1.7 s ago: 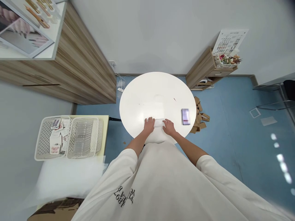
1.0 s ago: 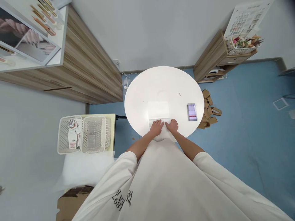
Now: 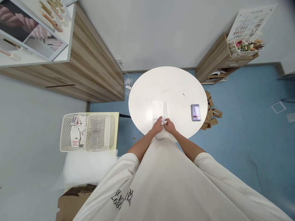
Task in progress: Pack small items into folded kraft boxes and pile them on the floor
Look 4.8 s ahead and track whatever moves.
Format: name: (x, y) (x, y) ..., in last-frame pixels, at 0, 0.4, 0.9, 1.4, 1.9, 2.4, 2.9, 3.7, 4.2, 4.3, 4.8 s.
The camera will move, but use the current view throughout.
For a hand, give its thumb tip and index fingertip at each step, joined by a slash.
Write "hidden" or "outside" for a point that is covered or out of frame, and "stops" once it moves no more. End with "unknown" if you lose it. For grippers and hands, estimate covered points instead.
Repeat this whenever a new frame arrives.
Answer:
white foam-wrapped packet: (160, 112) (158, 113) (157, 113) (161, 112) (164, 111) (164, 112) (164, 114) (163, 115) stops
left hand: (160, 125)/(163, 117) (153, 124)/(150, 120) (156, 124)/(154, 122) (162, 124)/(161, 121) (163, 124)/(163, 121) (159, 127)/(164, 121) (163, 128)/(164, 121) (162, 124)/(160, 116) (160, 126)/(160, 118) (160, 128)/(160, 120) (159, 120)/(159, 120)
right hand: (165, 125)/(165, 121) (165, 129)/(163, 121) (165, 125)/(163, 120) (164, 124)/(163, 120) (168, 126)/(164, 121) (169, 127)/(164, 123) (169, 128)/(165, 123) (166, 117)/(165, 115) (167, 124)/(164, 120) (166, 127)/(164, 122) (166, 119)/(164, 117)

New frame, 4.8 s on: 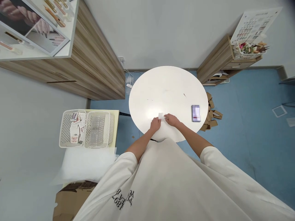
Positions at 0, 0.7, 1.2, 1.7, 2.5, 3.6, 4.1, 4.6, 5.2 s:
white foam-wrapped packet: (162, 117) (162, 116) (155, 113) (151, 112) (142, 108) stops
left hand: (160, 119)/(159, 119) (161, 127)/(165, 119) (153, 124)/(158, 115) (150, 124)/(153, 115) (141, 120)/(143, 112) (152, 135)/(153, 126) (155, 163)/(153, 154) (125, 198)/(120, 189) (94, 217)/(90, 214)
right hand: (166, 119)/(164, 117) (167, 119)/(165, 115) (159, 119)/(157, 112) (154, 113)/(155, 113) (146, 111)/(146, 109) (164, 130)/(162, 127) (166, 154)/(163, 150) (135, 180)/(132, 176) (104, 207)/(102, 204)

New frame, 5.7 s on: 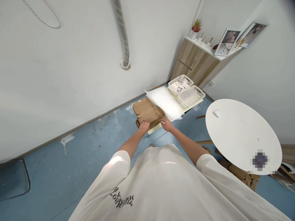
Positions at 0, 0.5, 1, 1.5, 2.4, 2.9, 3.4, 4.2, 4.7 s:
brown kraft folding box: (147, 111) (146, 110) (148, 109) (180, 105) (240, 136) (242, 136) (236, 130) stops
left hand: (148, 126)/(149, 125) (146, 124)/(147, 123) (149, 123)/(151, 116) (177, 121)/(181, 114) (231, 143)/(241, 141) (231, 141)/(238, 141) (226, 132)/(228, 133) (229, 133)/(233, 133) (229, 133)/(234, 133)
right hand: (162, 123)/(159, 121) (157, 119)/(154, 116) (159, 115)/(154, 111) (188, 116)/(186, 108) (246, 149)/(246, 141) (244, 150)/(240, 145) (234, 140)/(231, 138) (248, 136)/(244, 135) (251, 137)/(245, 137)

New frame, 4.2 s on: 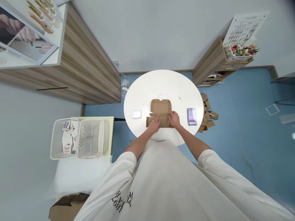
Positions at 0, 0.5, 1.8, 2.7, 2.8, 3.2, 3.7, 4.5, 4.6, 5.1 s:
left hand: (158, 128)/(161, 121) (158, 128)/(162, 121) (150, 125)/(151, 120) (153, 129)/(155, 125) (153, 129)/(155, 126) (154, 128)/(156, 123) (153, 128)/(157, 119) stops
right hand: (170, 116)/(169, 115) (172, 113)/(170, 115) (163, 128)/(165, 116) (163, 129)/(165, 117) (164, 129)/(165, 117) (164, 128)/(165, 117) (173, 130)/(175, 120) (169, 125)/(169, 117) (167, 125)/(168, 118) (165, 128)/(167, 127)

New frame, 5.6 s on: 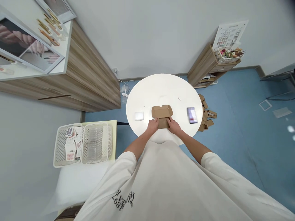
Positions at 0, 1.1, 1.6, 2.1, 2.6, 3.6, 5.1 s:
white foam-wrapped packet: (139, 116) (139, 116) (152, 116) (165, 123) (164, 122) (164, 123) hidden
left hand: (157, 129)/(160, 119) (140, 117)/(136, 117) (149, 118)/(148, 115) (162, 123)/(164, 121) (164, 129)/(166, 127) (152, 111)/(154, 111) (155, 123)/(153, 116)
right hand: (169, 128)/(167, 121) (169, 127)/(166, 117) (169, 127)/(167, 118) (169, 127)/(167, 118) (168, 127)/(167, 118) (177, 111)/(172, 111) (171, 125)/(170, 117)

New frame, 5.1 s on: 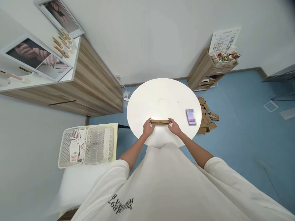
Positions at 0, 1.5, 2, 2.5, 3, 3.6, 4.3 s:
brown kraft folding box: (160, 122) (160, 121) (160, 122) (160, 122) (159, 122) (167, 120) (218, 117)
left hand: (154, 125)/(151, 118) (153, 124)/(153, 118) (152, 126)/(152, 117) (154, 126)/(154, 125) (153, 128)/(152, 123) (162, 126)/(161, 120) (210, 121)/(212, 114)
right hand: (170, 126)/(168, 119) (168, 124)/(167, 118) (167, 126)/(169, 117) (167, 126)/(169, 121) (166, 127)/(167, 124) (172, 125)/(172, 122) (224, 123)/(221, 121)

